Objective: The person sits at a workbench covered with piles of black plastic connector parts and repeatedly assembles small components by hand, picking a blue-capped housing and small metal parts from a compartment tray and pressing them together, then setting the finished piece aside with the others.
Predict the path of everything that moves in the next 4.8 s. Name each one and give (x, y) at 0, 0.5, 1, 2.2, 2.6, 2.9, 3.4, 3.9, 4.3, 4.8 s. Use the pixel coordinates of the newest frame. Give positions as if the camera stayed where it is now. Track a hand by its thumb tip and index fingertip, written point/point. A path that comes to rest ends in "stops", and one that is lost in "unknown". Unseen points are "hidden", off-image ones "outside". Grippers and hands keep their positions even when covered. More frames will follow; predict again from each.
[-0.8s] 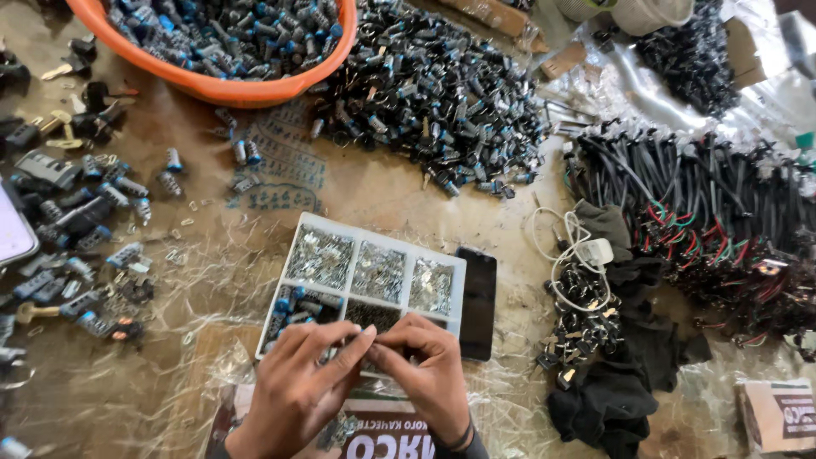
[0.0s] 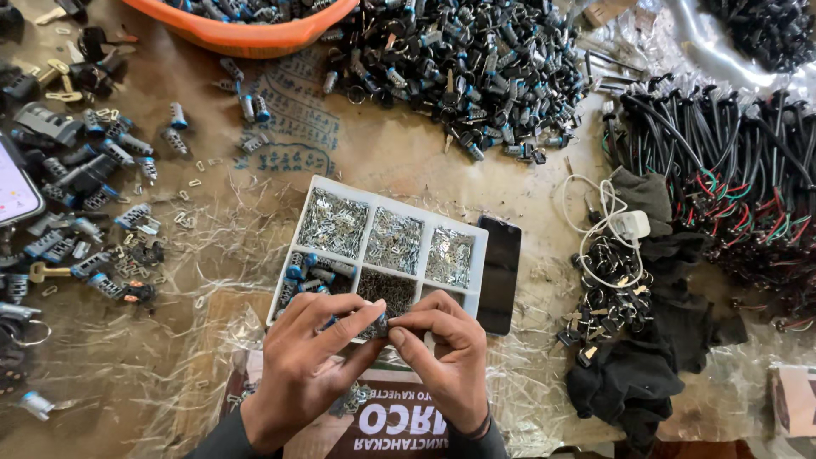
blue-capped grey lock cylinder: (376, 328) (384, 331) (390, 336) (312, 329) (322, 338) (331, 341) (349, 346) (354, 351) outside (300, 448)
pair of black-headed keys: hidden hidden hidden hidden hidden hidden (533, 427) (506, 390) stops
left hand: (378, 341)/(379, 305) (377, 341)/(384, 309) (380, 347)/(383, 314) (312, 355)/(302, 315) (322, 360)/(315, 317) unknown
right hand: (396, 334)/(395, 323) (391, 339)/(393, 328) (405, 335)/(407, 337) unknown

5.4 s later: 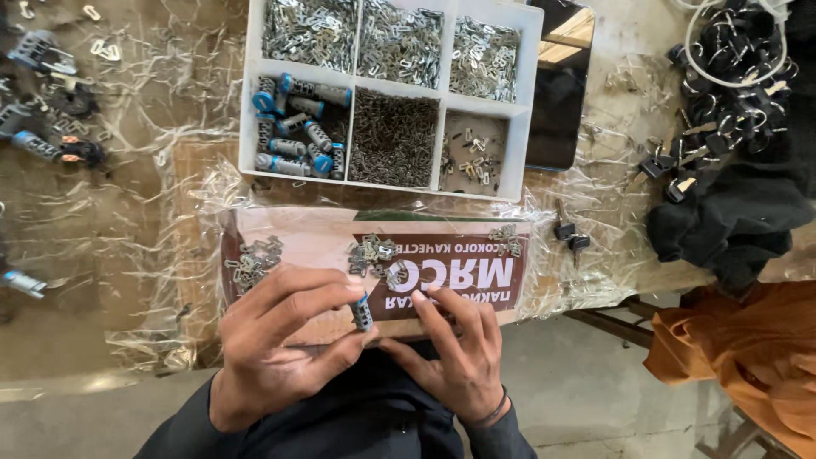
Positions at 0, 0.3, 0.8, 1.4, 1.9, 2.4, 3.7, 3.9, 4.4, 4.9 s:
blue-capped grey lock cylinder: (362, 312) (372, 320) (417, 359) (433, 365) (410, 361) (218, 327) (372, 364) (375, 358) (244, 338) (303, 352)
left hand: (365, 325)/(352, 286) (373, 333)/(365, 293) (416, 370)/(414, 330) (422, 384)/(437, 340) (395, 376)/(402, 334) (234, 342)/(195, 304) (369, 383)/(371, 336) (369, 377)/(375, 331) (263, 364)/(232, 313) (310, 367)/(295, 323)
right hand: (389, 341)/(419, 296) (378, 343)/(407, 284) (441, 366)/(457, 357) (441, 358)/(452, 352) (420, 349)/(428, 321) (285, 332)/(305, 268) (386, 354)/(402, 352) (395, 354)/(397, 353) (316, 323)/(303, 288) (349, 376)/(352, 368)

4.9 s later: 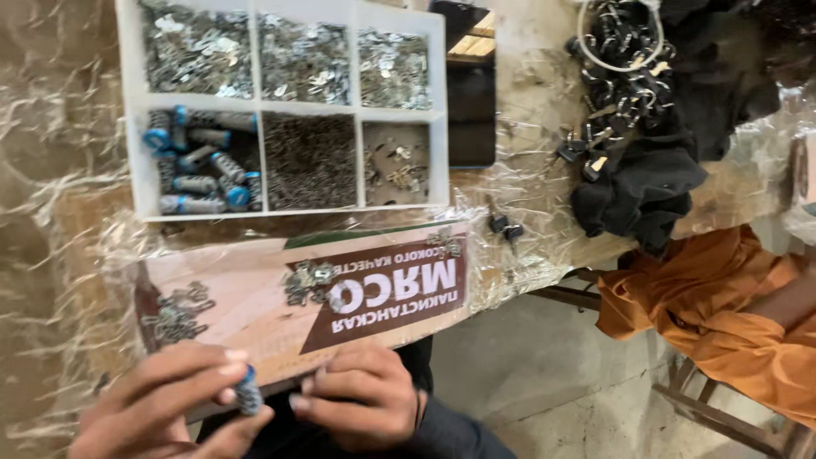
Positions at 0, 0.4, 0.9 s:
blue-capped grey lock cylinder: (247, 391) (314, 392) (344, 379)
left hand: (258, 404)/(233, 363) (314, 411)/(301, 361) (341, 399)/(338, 355)
right hand: (303, 404)/(303, 396) (344, 407)/(346, 397) (359, 388)/(372, 377)

